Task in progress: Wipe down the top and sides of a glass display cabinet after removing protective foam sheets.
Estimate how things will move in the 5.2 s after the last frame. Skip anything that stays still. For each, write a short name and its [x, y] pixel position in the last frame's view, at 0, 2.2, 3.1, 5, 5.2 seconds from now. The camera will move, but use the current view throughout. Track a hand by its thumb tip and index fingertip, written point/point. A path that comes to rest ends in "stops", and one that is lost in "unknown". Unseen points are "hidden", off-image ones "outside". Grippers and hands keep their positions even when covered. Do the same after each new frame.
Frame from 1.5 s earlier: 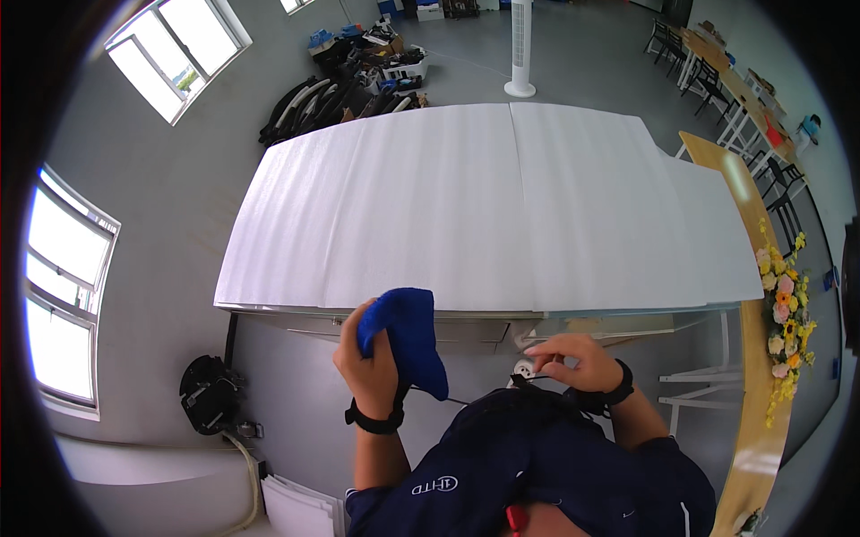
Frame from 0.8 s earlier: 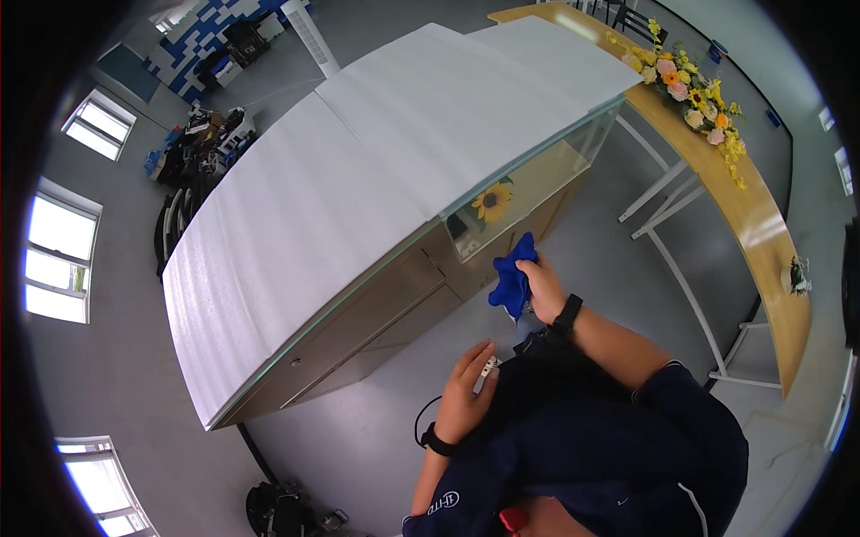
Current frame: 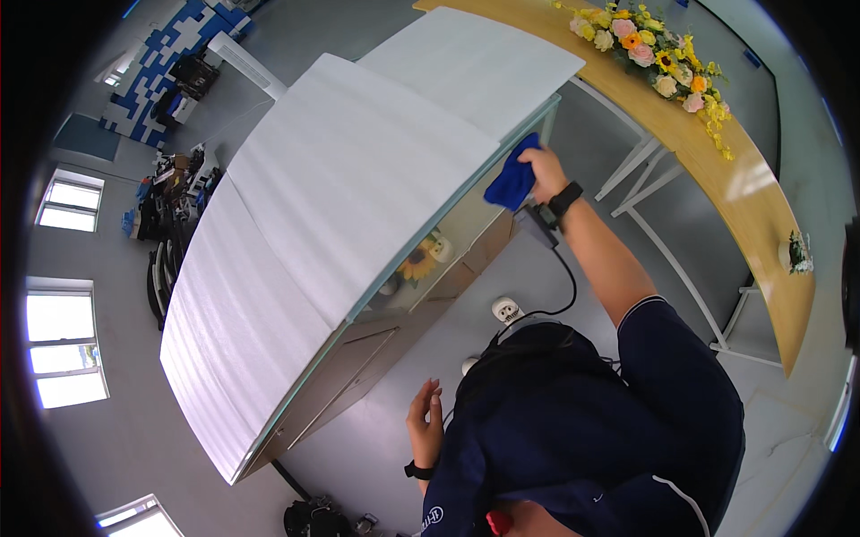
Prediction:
blue cleaning cloth: [513, 176] [424, 317] [387, 318] [279, 488] [264, 470]
left hand: [435, 395]/[430, 380] [435, 416]/[423, 404] [451, 455]/[436, 447] outside outside
right hand: [515, 156]/[512, 147] [423, 300]/[415, 295] [395, 297]/[380, 291] [271, 485]/[272, 482] [253, 464]/[255, 461]

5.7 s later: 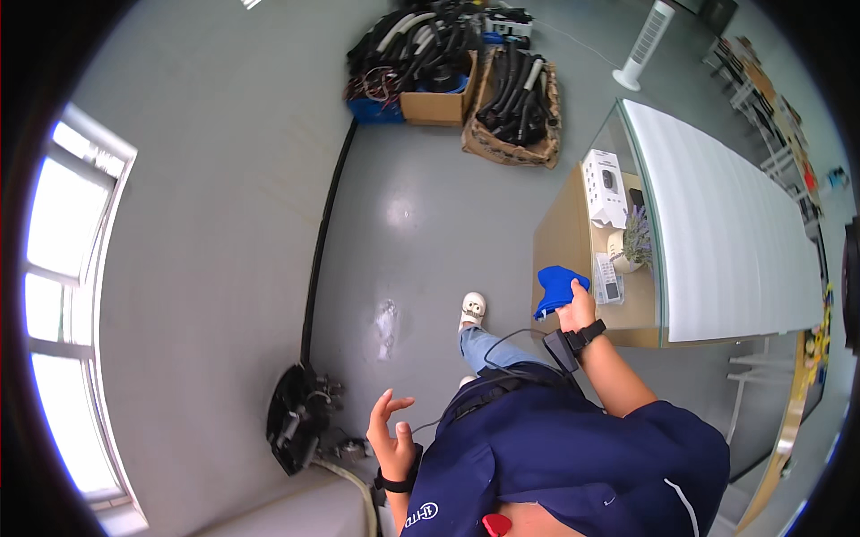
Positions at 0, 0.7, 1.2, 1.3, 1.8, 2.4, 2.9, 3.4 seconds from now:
blue cleaning cloth: [558, 289] [574, 268] [625, 358] [629, 345] [623, 333] [616, 331] [613, 187] [612, 213]
left hand: [406, 414]/[389, 386] [464, 210]/[476, 189] [467, 138]/[486, 128] [455, 134]/[474, 125] [489, 118]/[500, 116] [549, 141]/[561, 143] [534, 93]/[543, 97] [543, 97]/[552, 102]
right hand: [573, 273]/[565, 270] [591, 266]/[586, 261] [639, 358]/[635, 378] [651, 343]/[642, 372] [633, 338]/[640, 364] [625, 332]/[624, 359] [608, 179]/[618, 187] [606, 207]/[612, 208]

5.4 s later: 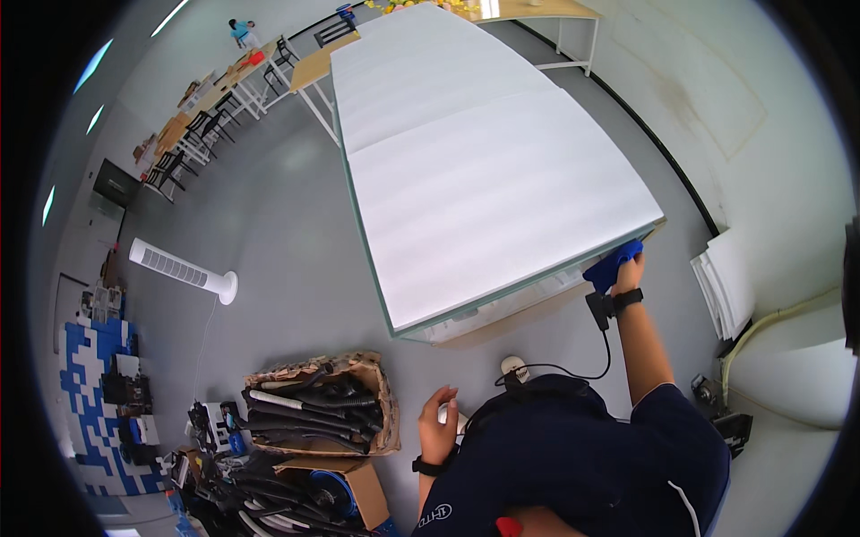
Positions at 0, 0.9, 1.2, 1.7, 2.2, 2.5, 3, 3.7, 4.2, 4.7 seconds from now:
blue cleaning cloth: [611, 264] [448, 329] [441, 334] [448, 358] [467, 370] [462, 392] [427, 373] [429, 344] [394, 216] [444, 358]
left hand: [452, 399]/[445, 386] [369, 463]/[365, 454] [355, 445]/[352, 436] [346, 316]/[343, 294] [391, 172]/[395, 151] [388, 180]/[396, 168] [383, 180]/[396, 176] [366, 184]/[385, 175] [374, 182]/[391, 176] [376, 182]/[391, 176]
right hand: [625, 242]/[627, 241] [456, 313]/[459, 311] [454, 314]/[455, 316] [456, 340]/[456, 337] [477, 355]/[477, 350] [481, 378]/[482, 375] [433, 377]/[441, 378] [432, 341]/[436, 351] [378, 206]/[379, 196] [448, 354]/[453, 366]

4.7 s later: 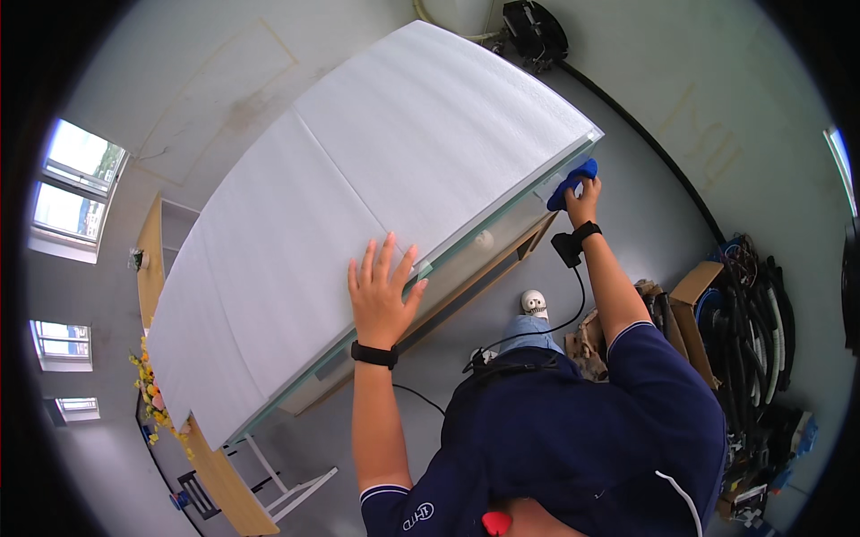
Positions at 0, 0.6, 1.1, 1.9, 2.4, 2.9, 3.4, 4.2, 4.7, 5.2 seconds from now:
blue cleaning cloth: [571, 184] [415, 318] [542, 200] [439, 295] [436, 304] [424, 300] [412, 302] [366, 320] [388, 295] [340, 358]
right hand: [566, 182]/[575, 169] [426, 285]/[417, 287] [539, 190]/[545, 177] [445, 272]/[436, 275] [446, 276]/[439, 280] [454, 261]/[423, 264] [374, 238]/[337, 244] [389, 233]/[347, 237] [396, 223]/[357, 227] [396, 222]/[357, 223]

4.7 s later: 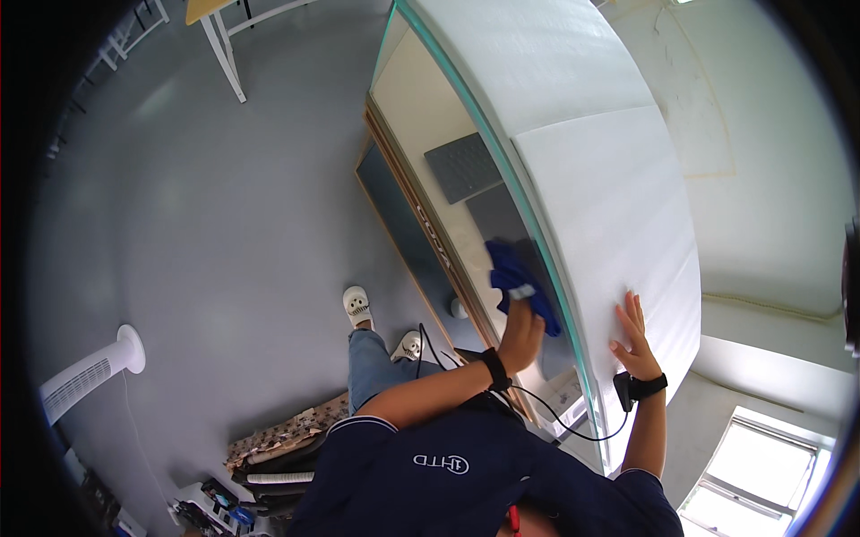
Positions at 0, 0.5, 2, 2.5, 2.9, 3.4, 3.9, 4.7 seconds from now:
blue cleaning cloth: [519, 283] [439, 186] [415, 66] [395, 168] [372, 47] [372, 79] [361, 39] [354, 54]
left hand: [533, 310]/[523, 282] [456, 200]/[438, 188] [431, 81]/[415, 65] [391, 157]/[391, 166] [381, 61]/[373, 61] [366, 79]/[370, 89] [364, 28]/[380, 33] [356, 39]/[367, 47]
right hand: [608, 341]/[615, 302] [608, 340]/[615, 300] [614, 331]/[622, 293] [652, 327]/[652, 305] [654, 325]/[655, 310] [641, 353]/[646, 348] [624, 349]/[639, 356] [605, 361]/[625, 360]

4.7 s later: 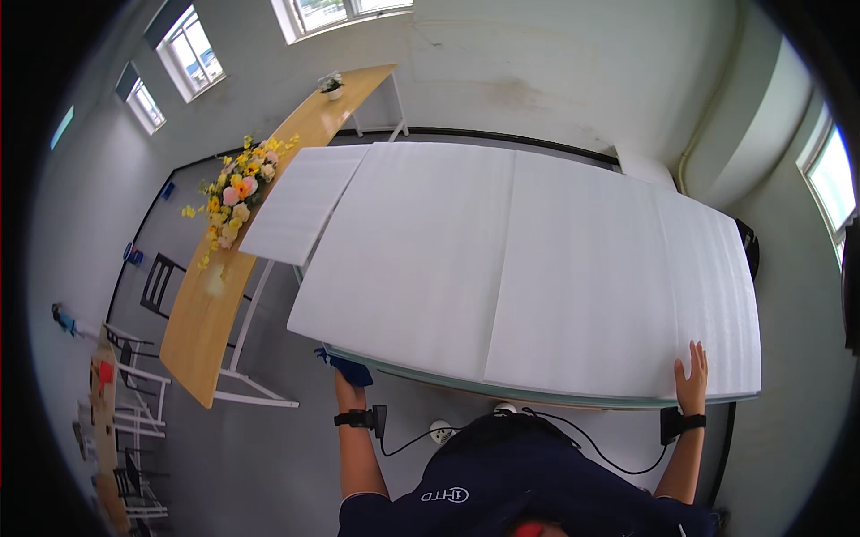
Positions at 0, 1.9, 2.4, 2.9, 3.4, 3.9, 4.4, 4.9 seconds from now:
blue cleaning cloth: [345, 367] [373, 337] [331, 274] [361, 336] [292, 346] [234, 318] [249, 299] [310, 245]
small white foam sheet: [304, 201] [304, 201] [304, 201] [304, 201] [304, 201] [304, 201] [302, 199] [322, 170]
left hand: [334, 358]/[345, 353] [383, 357]/[369, 326] [341, 278]/[340, 261] [376, 353]/[357, 327] [294, 341]/[294, 338] [235, 316]/[237, 312] [250, 301]/[252, 297] [307, 260]/[311, 249]
right hand: [677, 359]/[690, 339] [509, 367]/[528, 346] [512, 365]/[532, 343] [511, 364]/[516, 341] [480, 363]/[483, 345] [250, 287]/[238, 254] [293, 251]/[283, 223] [295, 231]/[307, 229]

